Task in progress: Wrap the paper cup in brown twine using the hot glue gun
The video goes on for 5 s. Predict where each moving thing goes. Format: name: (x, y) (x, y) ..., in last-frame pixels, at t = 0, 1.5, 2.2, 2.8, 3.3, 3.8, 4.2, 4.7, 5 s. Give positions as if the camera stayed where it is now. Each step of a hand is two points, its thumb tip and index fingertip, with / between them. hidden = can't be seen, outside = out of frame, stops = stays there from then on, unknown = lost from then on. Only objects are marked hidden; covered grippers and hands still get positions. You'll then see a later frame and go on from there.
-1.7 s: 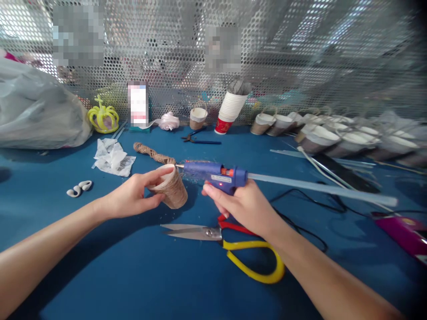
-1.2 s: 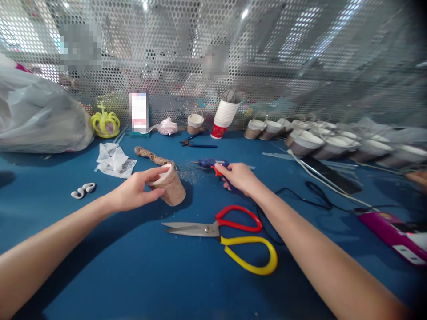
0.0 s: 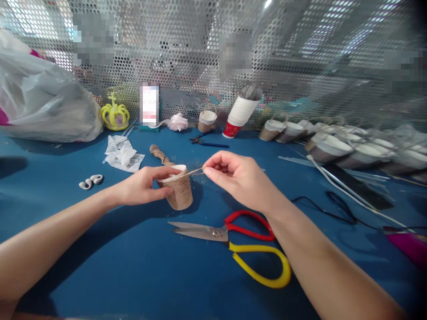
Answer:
blue hot glue gun: hidden (242, 171) (242, 171) (242, 171) (242, 171) (242, 171) (242, 171) (230, 171) (229, 171)
left hand: (174, 190)/(184, 173) (172, 194)/(182, 185) (173, 193)/(183, 186) (174, 194)/(183, 187) (171, 187)/(183, 173) (172, 188)/(179, 176) (175, 187)/(174, 187) (170, 192)/(168, 191) (169, 194)/(169, 193)
right hand: (204, 169)/(207, 173) (193, 171)/(193, 175) (193, 171)/(194, 175) (192, 173)/(191, 176) (195, 162)/(193, 162) (181, 193)/(182, 164) (176, 199)/(185, 163) (233, 175)/(239, 179) (231, 175)/(234, 184)

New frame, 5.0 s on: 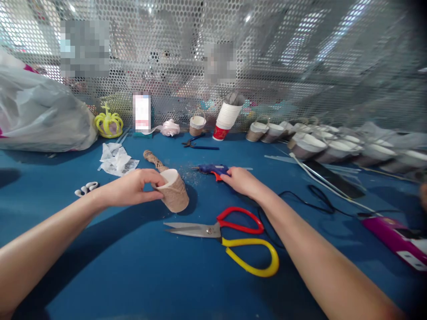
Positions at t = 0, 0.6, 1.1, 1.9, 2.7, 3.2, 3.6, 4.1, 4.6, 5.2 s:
blue hot glue gun: (218, 171) (220, 157) (216, 193) (211, 198) (206, 201) (214, 193) (215, 193) (214, 196) (214, 194) (211, 197)
left hand: (163, 194)/(163, 195) (166, 193)/(164, 194) (166, 190)/(164, 193) (168, 190)/(174, 172) stops
right hand: (221, 174)/(225, 183) (218, 170)/(219, 173) (205, 203)/(212, 214) (202, 206)/(205, 209) (204, 204)/(202, 209) (205, 200)/(207, 205) (205, 202)/(207, 206) (205, 202)/(206, 204) (207, 200)/(204, 205) (206, 200)/(202, 207)

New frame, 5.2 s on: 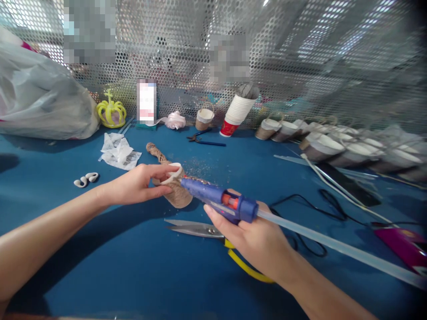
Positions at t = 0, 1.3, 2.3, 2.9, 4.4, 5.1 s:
blue hot glue gun: (221, 200) (228, 193) (228, 195) (226, 198) (227, 190) (229, 191)
right hand: (213, 202)/(208, 209) (215, 204)/(215, 214) (213, 205)/(215, 215) (216, 204)/(210, 208) (214, 198)/(214, 210) (214, 200)/(217, 216)

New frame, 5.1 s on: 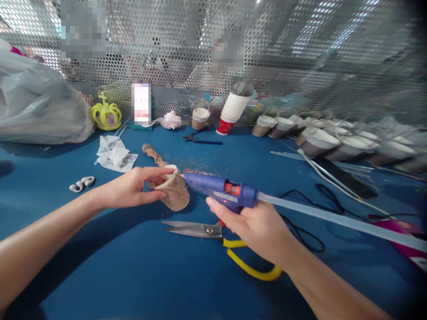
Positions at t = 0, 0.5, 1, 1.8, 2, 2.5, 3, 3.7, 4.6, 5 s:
blue hot glue gun: (223, 190) (221, 189) (242, 159) (224, 167) stops
left hand: (165, 194)/(175, 169) (165, 192)/(175, 168) (165, 190)/(174, 167) (166, 189)/(175, 167) (166, 191)/(176, 177) (168, 193)/(165, 194) (167, 194)/(164, 195) (163, 194)/(164, 195) (160, 194)/(166, 194) (166, 198)/(168, 189)
right hand: (210, 200)/(213, 215) (210, 198)/(212, 210) (224, 169)/(228, 178) (177, 189)/(183, 190) (183, 183)/(187, 187) (189, 179)/(191, 185) (190, 177)/(193, 184) (187, 178)/(189, 179) (186, 177)/(177, 171) (186, 179)/(178, 178)

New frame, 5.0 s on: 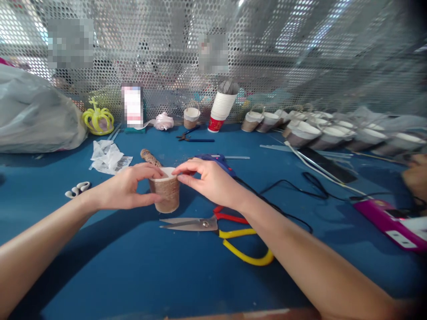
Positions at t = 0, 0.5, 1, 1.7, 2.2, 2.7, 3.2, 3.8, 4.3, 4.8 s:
twine-wrapped paper cup: (165, 190) (162, 196) (163, 202) (159, 188) stops
blue hot glue gun: (217, 162) (217, 162) (217, 162) (213, 161) (222, 146) (208, 180) (206, 183) stops
left hand: (161, 196)/(163, 187) (164, 191)/(160, 193) (164, 194)/(159, 196) (162, 182)/(157, 185) (162, 184)/(156, 187) (162, 184)/(158, 187) stops
right hand: (180, 176)/(172, 176) (175, 177)/(171, 176) (178, 178)/(174, 177) (218, 166)/(224, 173) (216, 165)/(218, 168) (199, 192)/(213, 207) (198, 192)/(207, 205) (198, 196)/(213, 210) (196, 195)/(209, 210) (198, 196)/(208, 209)

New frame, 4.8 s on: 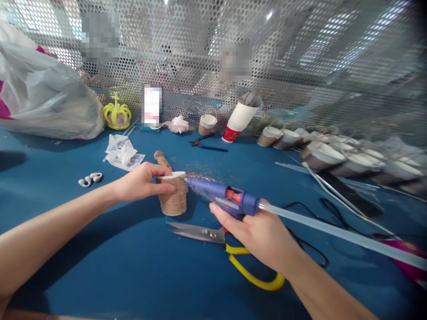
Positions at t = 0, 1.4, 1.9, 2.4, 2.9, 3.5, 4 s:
twine-wrapped paper cup: (172, 194) (170, 195) (180, 193) stops
blue hot glue gun: (225, 196) (222, 197) (249, 182) (235, 192) (229, 195) (228, 196) (225, 202)
left hand: (175, 188)/(172, 189) (174, 194)/(181, 179) (175, 191)/(183, 175) (174, 200)/(185, 190) stops
right hand: (212, 206)/(221, 220) (212, 207)/(218, 220) (229, 192)/(233, 207) (220, 204)/(222, 215) (217, 208)/(223, 224) (215, 209)/(226, 227) (213, 210)/(222, 224)

